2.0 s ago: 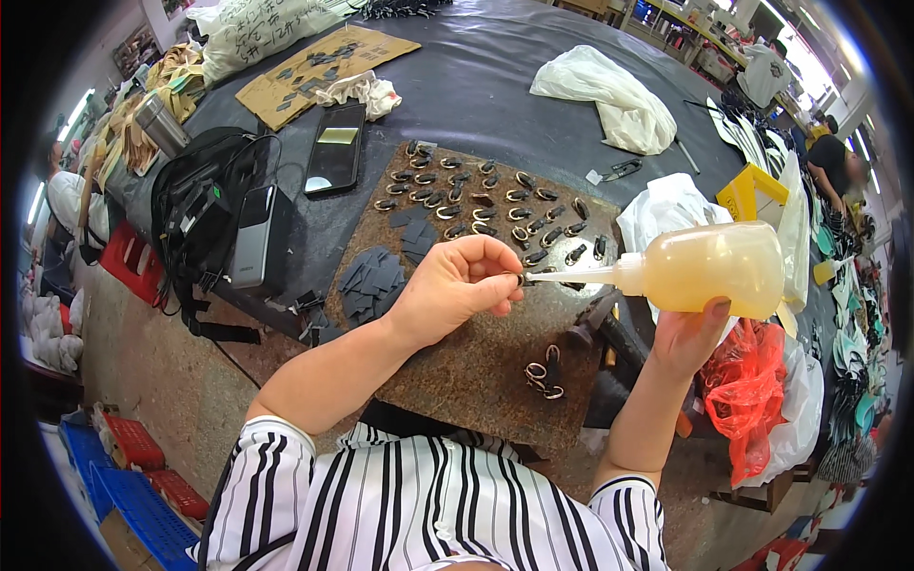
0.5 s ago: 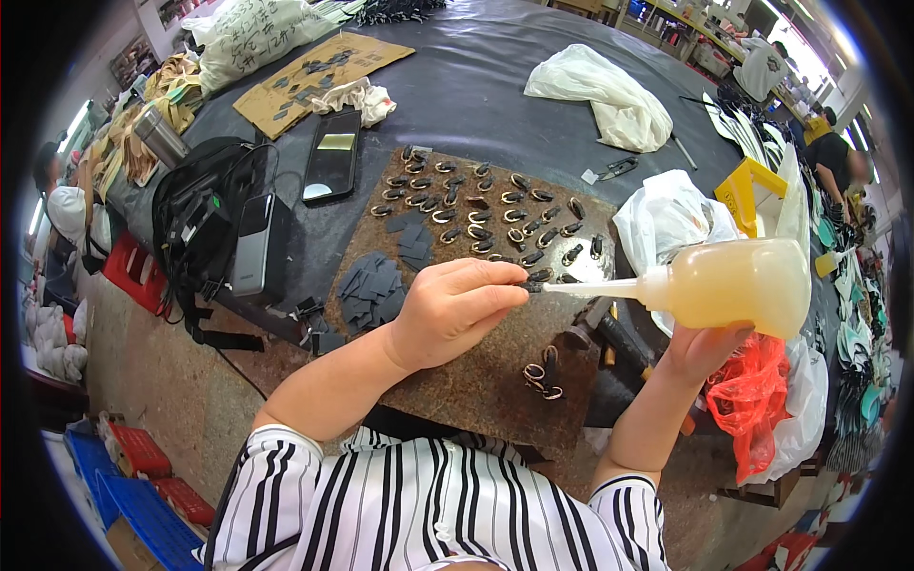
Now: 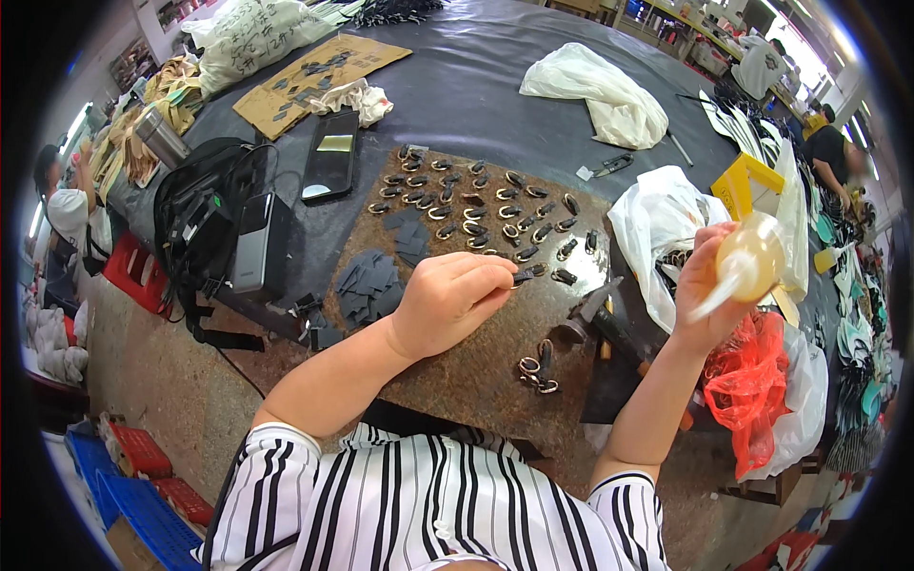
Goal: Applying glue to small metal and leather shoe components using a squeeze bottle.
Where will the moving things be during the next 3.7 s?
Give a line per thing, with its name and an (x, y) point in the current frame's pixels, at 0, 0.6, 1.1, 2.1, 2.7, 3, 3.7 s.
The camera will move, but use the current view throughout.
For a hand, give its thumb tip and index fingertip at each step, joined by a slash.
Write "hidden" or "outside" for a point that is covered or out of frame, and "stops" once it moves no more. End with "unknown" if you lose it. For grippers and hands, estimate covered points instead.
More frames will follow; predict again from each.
squeeze bottle of yellow glue: (748, 260) (731, 243) (720, 235) (714, 231) (709, 230) (705, 229) (690, 231)
metal ring with black leather tab: (528, 365) (528, 365) (529, 364) (519, 382) hidden hidden (518, 285)
left hand: (506, 295)/(501, 286) (516, 302)/(516, 298) (522, 372)/(531, 356) (525, 366)/(520, 344) (520, 395)/(521, 380) (523, 394)/(520, 378) (508, 281)/(531, 275)
right hand: (775, 284)/(751, 222) (756, 262)/(733, 222) (751, 253)/(727, 214) (746, 245)/(726, 208) (739, 244)/(721, 210) (732, 239)/(714, 207) (727, 242)/(705, 208)

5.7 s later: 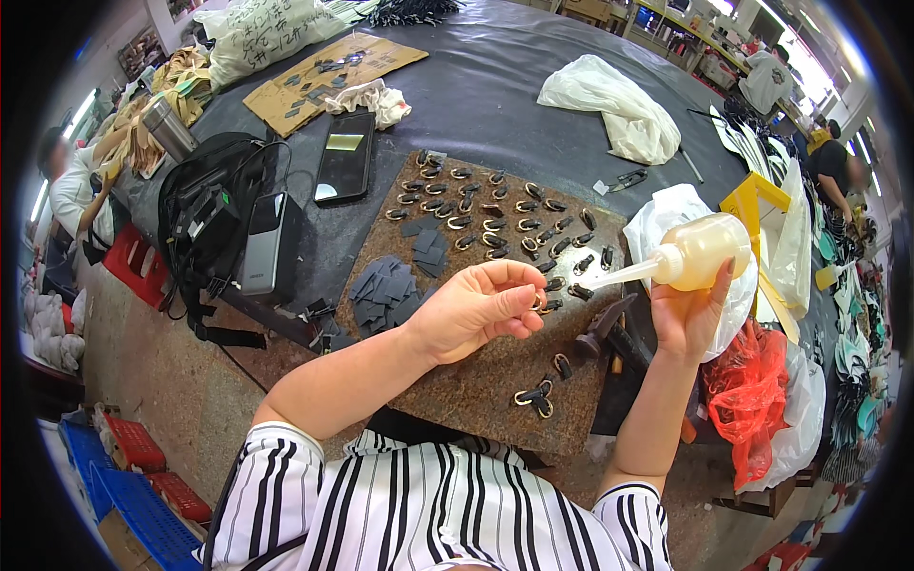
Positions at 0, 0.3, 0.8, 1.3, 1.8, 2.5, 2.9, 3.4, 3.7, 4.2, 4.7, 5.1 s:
squeeze bottle of yellow glue: hidden hidden (696, 251) (696, 254) (709, 270) (713, 316) (734, 291) (729, 306) (739, 324) (759, 288) (749, 267) (743, 263)
metal ring with black leather tab: (537, 301) (538, 300) (536, 291) (529, 285) (529, 287) (524, 284) (543, 289) (545, 305) (541, 306) (541, 295) (553, 306) (579, 294)
left hand: (526, 286)/(540, 285) (525, 283)/(546, 286) (524, 284)/(546, 282) (516, 274)/(529, 276) (512, 271)/(516, 276) (512, 272)/(510, 279) (530, 301)/(528, 290) (534, 319)/(537, 302) (532, 315)/(533, 300) (531, 307)/(525, 298) (537, 322)/(542, 318) (596, 283)/(589, 285)

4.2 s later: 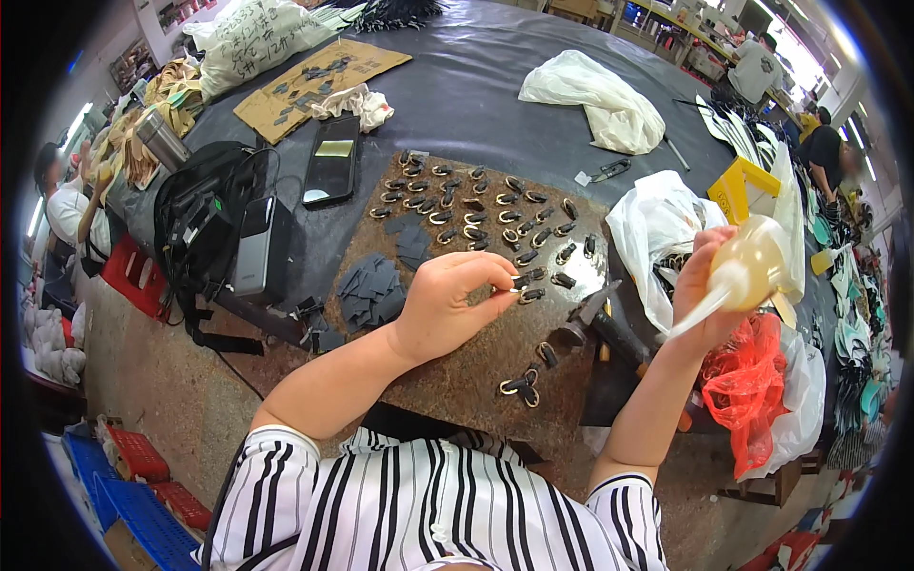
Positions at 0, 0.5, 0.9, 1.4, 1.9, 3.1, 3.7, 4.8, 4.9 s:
squeeze bottle of yellow glue: (745, 267) (735, 247) (729, 244) (729, 243) (718, 238) (721, 250) (719, 249) (699, 284) (699, 288)
metal ring with black leather tab: (520, 283) (534, 294) (560, 281) (590, 265) stops
metal ring with black leather tab: (546, 354) (546, 354) (546, 354) (546, 354) hidden (530, 295) (530, 293) (508, 276) (508, 276)
left hand: (510, 295)/(504, 286) (519, 311)/(523, 306) (578, 271)/(571, 273) (571, 272)/(571, 268) (541, 355)/(554, 343) (512, 286)/(538, 285) (536, 304)/(527, 300) (509, 261)/(507, 247) (509, 261)/(507, 247)
right hand: (772, 291)/(746, 230) (759, 267)/(739, 226) (755, 265)/(739, 226) (755, 264)/(739, 227) (746, 254)/(730, 221) (752, 274)/(738, 230) (753, 270)/(731, 227) (715, 318)/(725, 254) (715, 321)/(726, 255)

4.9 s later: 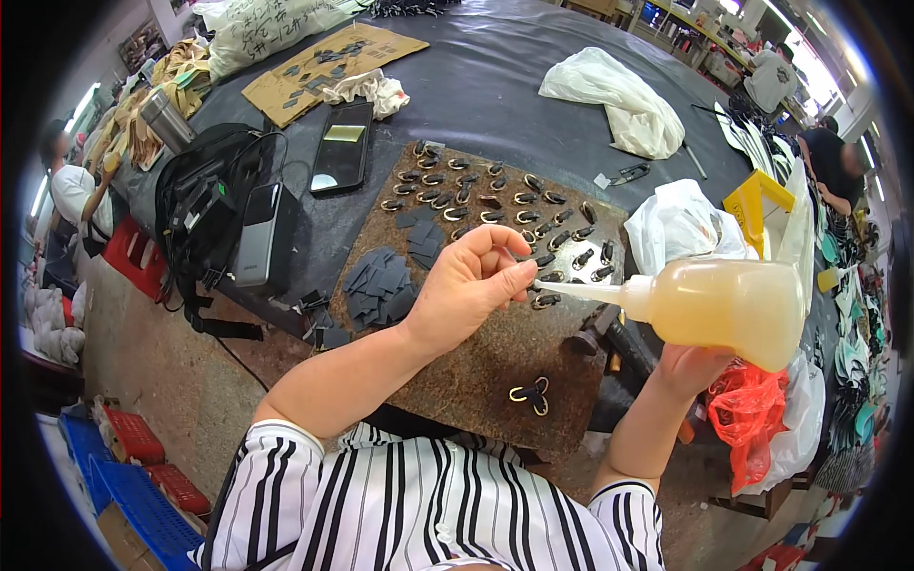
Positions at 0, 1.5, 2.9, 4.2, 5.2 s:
squeeze bottle of yellow glue: (717, 307) (744, 311) (740, 265) (738, 254) (727, 252)
metal ring with black leather tab: (527, 283) (554, 295) (473, 157) (432, 152) (432, 152)
left hand: (529, 267)/(527, 252) (541, 310)/(536, 300) (465, 159)/(462, 156) (515, 377)/(524, 356) (506, 378)/(511, 371)
right hand: (732, 343)/(746, 274) (769, 353)/(767, 281) (767, 281)/(749, 241) (765, 275)/(748, 235) (755, 268)/(739, 232)

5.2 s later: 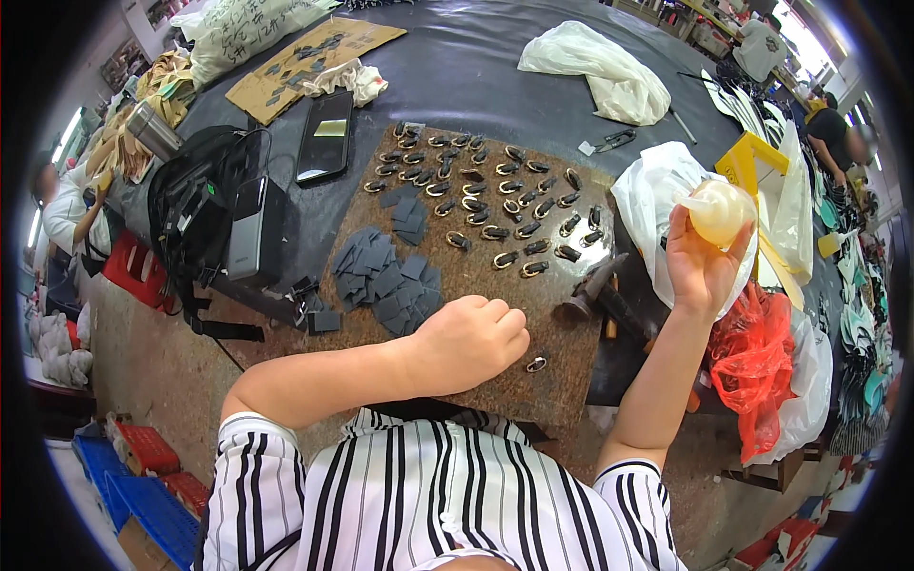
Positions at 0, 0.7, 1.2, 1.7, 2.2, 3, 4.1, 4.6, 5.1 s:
squeeze bottle of yellow glue: (720, 211) (717, 213) (712, 232) (713, 220) (709, 215) (710, 216) (695, 253) (721, 251) (715, 259)
metal ring with black leather tab: hidden (519, 272) (514, 253) (498, 252) (490, 263) (497, 255) (494, 246) (490, 255) (508, 268)
left hand: (499, 351)/(504, 343) (515, 280)/(519, 269) (500, 254)/(508, 245) (493, 258)/(506, 246) (487, 282)/(485, 267) (499, 269)/(510, 250) (478, 242)/(490, 240) (495, 263)/(495, 255) (491, 290)/(499, 278)
right hand: (750, 226)/(731, 191) (749, 227)/(729, 192) (743, 260)/(735, 211) (748, 243)/(731, 198) (740, 234)/(721, 194) (742, 235)/(719, 196) (712, 292)/(717, 225) (735, 296)/(744, 243) (742, 313)/(742, 229)

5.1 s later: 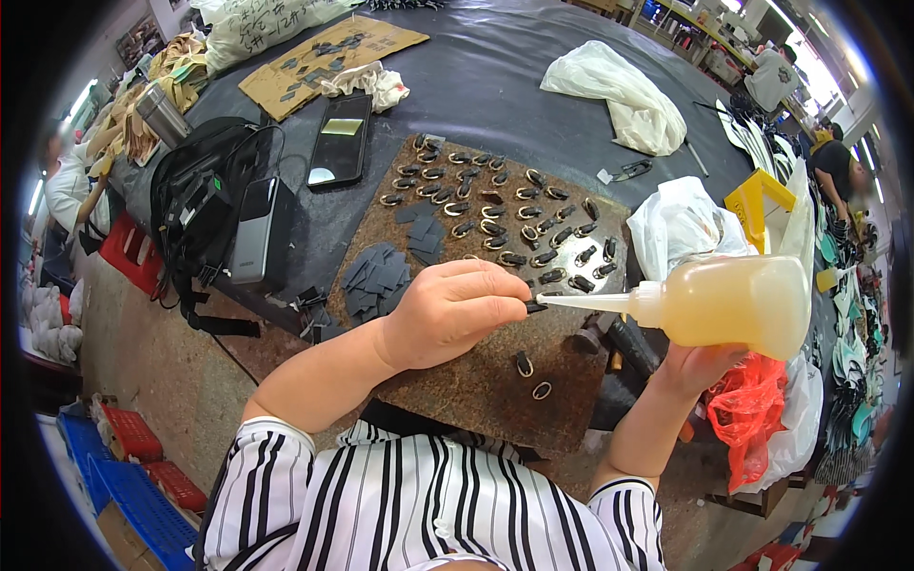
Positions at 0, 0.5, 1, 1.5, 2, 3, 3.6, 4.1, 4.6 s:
squeeze bottle of yellow glue: (724, 303) (736, 327) (750, 295) (736, 262) (727, 262) (715, 254) (713, 251) stops
metal ring with black leather tab: (533, 305) (531, 303) (518, 285) (441, 115) (433, 128) hidden (419, 120) stops
left hand: (507, 320)/(517, 310) (504, 317)/(513, 306) (502, 298)/(500, 290) (434, 122)/(432, 118) (423, 125)/(426, 120) (421, 124)/(417, 120) (503, 271)/(506, 253) (522, 294)/(532, 286) (519, 308)/(513, 301)
right hand: (745, 356)/(752, 275) (766, 378)/(768, 281) (782, 328)/(762, 254) (759, 277)/(739, 239) (752, 273)/(729, 236) (743, 265)/(724, 232) unknown

